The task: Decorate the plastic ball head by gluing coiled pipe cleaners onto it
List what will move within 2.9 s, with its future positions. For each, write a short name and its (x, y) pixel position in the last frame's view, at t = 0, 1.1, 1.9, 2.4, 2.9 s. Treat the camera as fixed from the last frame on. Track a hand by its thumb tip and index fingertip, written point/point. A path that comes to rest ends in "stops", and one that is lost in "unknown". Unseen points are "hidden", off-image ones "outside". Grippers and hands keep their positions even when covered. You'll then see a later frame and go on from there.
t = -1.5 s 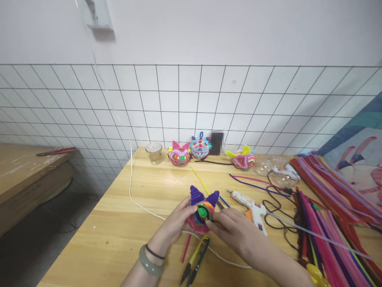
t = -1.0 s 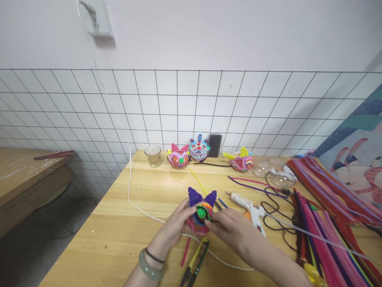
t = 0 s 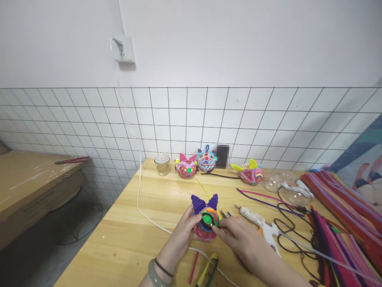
multicolored ball head with purple ears: (207, 222) (183, 199) (192, 201) stops
white hot glue gun: (261, 224) (261, 224) (263, 224) (251, 227) (231, 233)
left hand: (204, 215)/(204, 204) (179, 196)/(176, 190) (198, 210)/(185, 194) (199, 211)/(183, 194) (200, 212)/(185, 196)
right hand: (220, 234)/(216, 233) (218, 239)/(209, 229) (262, 233)/(273, 248) unknown

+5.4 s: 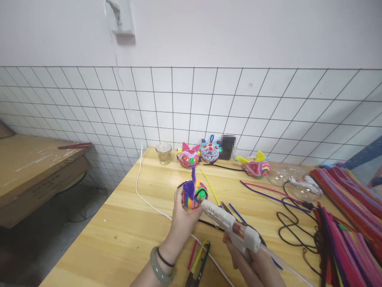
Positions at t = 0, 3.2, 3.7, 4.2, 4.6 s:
multicolored ball head with purple ears: (196, 195) (193, 194) (192, 193) (193, 193) (187, 190)
white hot glue gun: hidden (236, 226) (237, 225) (238, 224) (251, 206)
left hand: (204, 205)/(187, 185) (203, 202)/(187, 186) (203, 201)/(187, 185) (202, 201)/(187, 186) (197, 197)/(181, 183)

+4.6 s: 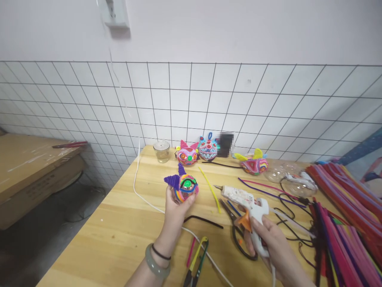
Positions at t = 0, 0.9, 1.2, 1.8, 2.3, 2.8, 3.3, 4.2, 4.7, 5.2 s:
multicolored ball head with purple ears: (186, 188) (181, 187) (183, 187) (205, 203) (209, 207) (210, 209) (210, 210) (210, 215) (210, 222) (212, 225)
black pipe cleaner: (204, 220) (192, 217) (204, 212) (225, 221) (215, 216) (211, 213) (211, 215) (210, 219) (211, 222) (212, 224)
white hot glue gun: (249, 203) (236, 197) stops
left hand: (195, 194)/(179, 181) (191, 192)/(177, 181) (192, 192)/(178, 180) (211, 216)/(204, 191) (205, 206)/(205, 190) (204, 202)/(207, 191) (207, 206)/(207, 191) (208, 209)/(209, 194) (210, 214)/(213, 201) (212, 216)/(216, 204)
right hand: (247, 216)/(238, 220) (203, 214)/(198, 219) (215, 216)/(207, 218) (225, 221)/(224, 228) (224, 223)/(217, 223) (222, 221)/(213, 221) (224, 222)/(213, 219) (223, 226)/(212, 224) (224, 230)/(213, 230) (229, 239)/(214, 234)

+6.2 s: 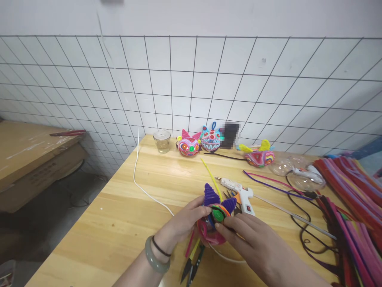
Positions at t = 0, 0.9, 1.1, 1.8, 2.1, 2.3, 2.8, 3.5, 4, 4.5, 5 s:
multicolored ball head with purple ears: (215, 222) (215, 221) (214, 221) (214, 220) (214, 219) (215, 219) (213, 217) (209, 206) (201, 196) (195, 191) (189, 186)
black pipe cleaner: (215, 221) (215, 219) (215, 219) (215, 218) (215, 218) (219, 219) (219, 218) (231, 215) (226, 200) (211, 186) (199, 175)
left hand: (216, 211)/(222, 200) (216, 208)/(222, 202) (217, 207)/(223, 201) (217, 202)/(225, 201) (212, 197)/(225, 200) (220, 214)/(221, 199) (216, 213)/(217, 197) (212, 205)/(210, 186) (205, 197)/(197, 181) unknown
right hand: (233, 238)/(215, 229) (230, 234)/(216, 226) (231, 234)/(216, 226) (229, 233)/(215, 225) (231, 233)/(216, 225) (230, 235)/(215, 226) (226, 231)/(215, 223) (247, 223)/(242, 203) (259, 234)/(253, 224) (257, 239)/(250, 236) (257, 213)/(255, 214)

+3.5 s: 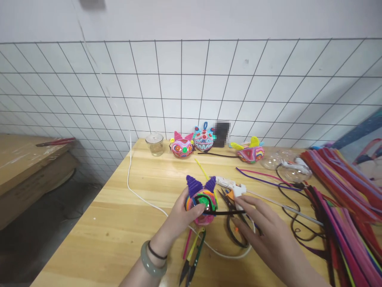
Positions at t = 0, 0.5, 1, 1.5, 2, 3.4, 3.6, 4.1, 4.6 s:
multicolored ball head with purple ears: (202, 206) (194, 197) (188, 192) (182, 187) hidden (191, 195) (192, 195) (195, 195) (196, 197)
black pipe cleaner: (224, 213) (218, 199) (203, 186) (191, 176) (208, 189) (218, 206) (220, 210) (223, 208) (228, 214)
white hot glue gun: (233, 187) (233, 187) (233, 187) (233, 187) (233, 187) (235, 189) (243, 185) (263, 195) (255, 198)
left hand: (205, 204)/(202, 186) (197, 197)/(190, 182) unknown
right hand: (238, 219)/(233, 200) (252, 229)/(246, 219) (250, 233)/(244, 231) (249, 208)/(248, 210) (207, 198)/(203, 189) (233, 196)/(245, 205) (240, 192)/(249, 201) (243, 209)/(243, 218) (239, 211)/(230, 214)

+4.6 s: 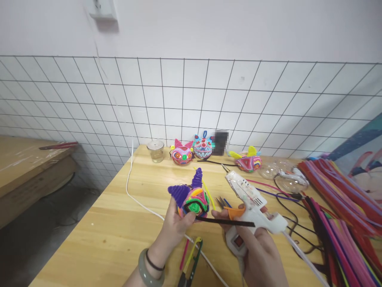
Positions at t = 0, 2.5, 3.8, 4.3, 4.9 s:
black pipe cleaner: (225, 222) (215, 255) (226, 250) (221, 225) (224, 222)
white hot glue gun: (251, 206) hidden hidden (265, 203) (251, 201)
left hand: (195, 211)/(188, 187) (196, 217)/(192, 191) (196, 213)/(192, 190) (192, 204)/(189, 187) (196, 203)/(194, 188)

